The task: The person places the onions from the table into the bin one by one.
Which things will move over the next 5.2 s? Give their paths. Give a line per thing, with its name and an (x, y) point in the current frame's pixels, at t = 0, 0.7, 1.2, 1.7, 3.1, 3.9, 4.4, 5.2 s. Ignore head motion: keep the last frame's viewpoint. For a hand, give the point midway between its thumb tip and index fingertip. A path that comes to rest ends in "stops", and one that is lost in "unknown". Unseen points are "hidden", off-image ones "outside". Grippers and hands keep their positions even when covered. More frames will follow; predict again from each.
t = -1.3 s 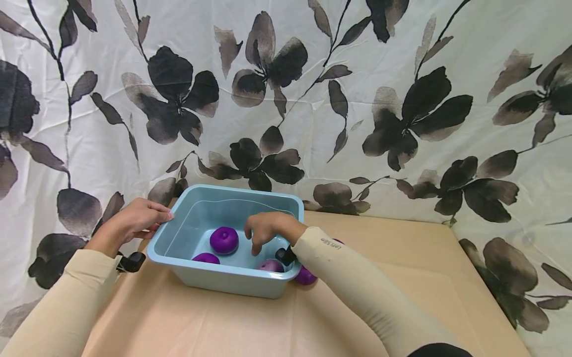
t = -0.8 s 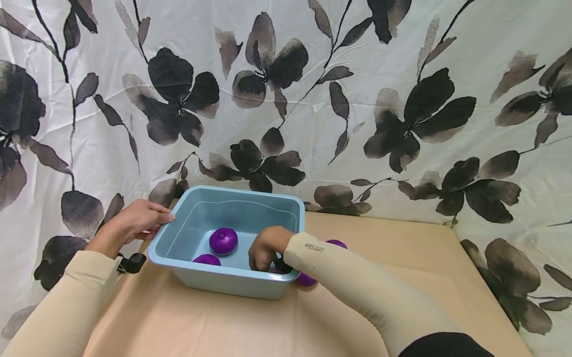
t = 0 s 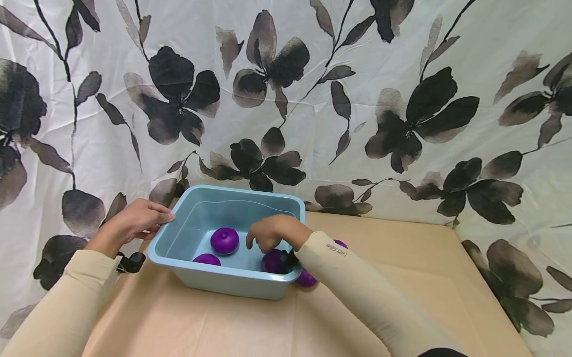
purple onion: (338, 246) (338, 246) (333, 256) (339, 253) (314, 229) (271, 217) (248, 214) (248, 229)
right hand: (263, 249) (329, 243) (339, 256) (344, 254) (319, 232) (277, 217) (254, 215) (254, 231)

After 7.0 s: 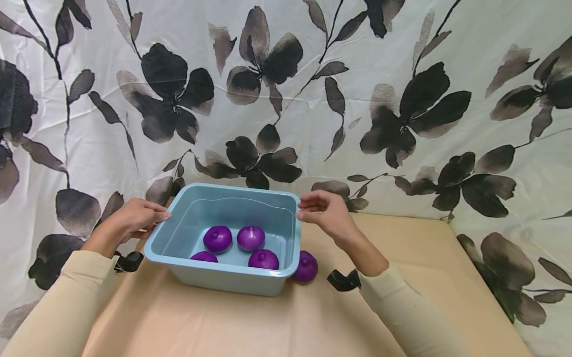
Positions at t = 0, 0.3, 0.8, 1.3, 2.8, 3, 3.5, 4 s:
purple onion: (304, 267) (304, 267) (306, 265) (312, 264) (284, 215) (280, 213) stops
right hand: (305, 209) (318, 248) (305, 268) (314, 265) (284, 216) (278, 215) stops

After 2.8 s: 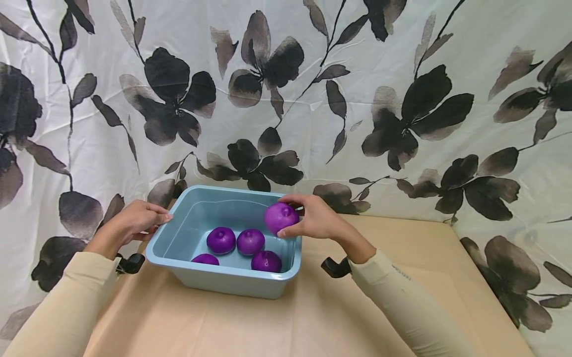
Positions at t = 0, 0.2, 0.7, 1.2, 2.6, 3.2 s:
purple onion: (281, 219) (276, 217) (276, 219) (274, 217) (275, 238) (274, 239)
right hand: (284, 219) (278, 218) (277, 220) (277, 220) (278, 231) (279, 236)

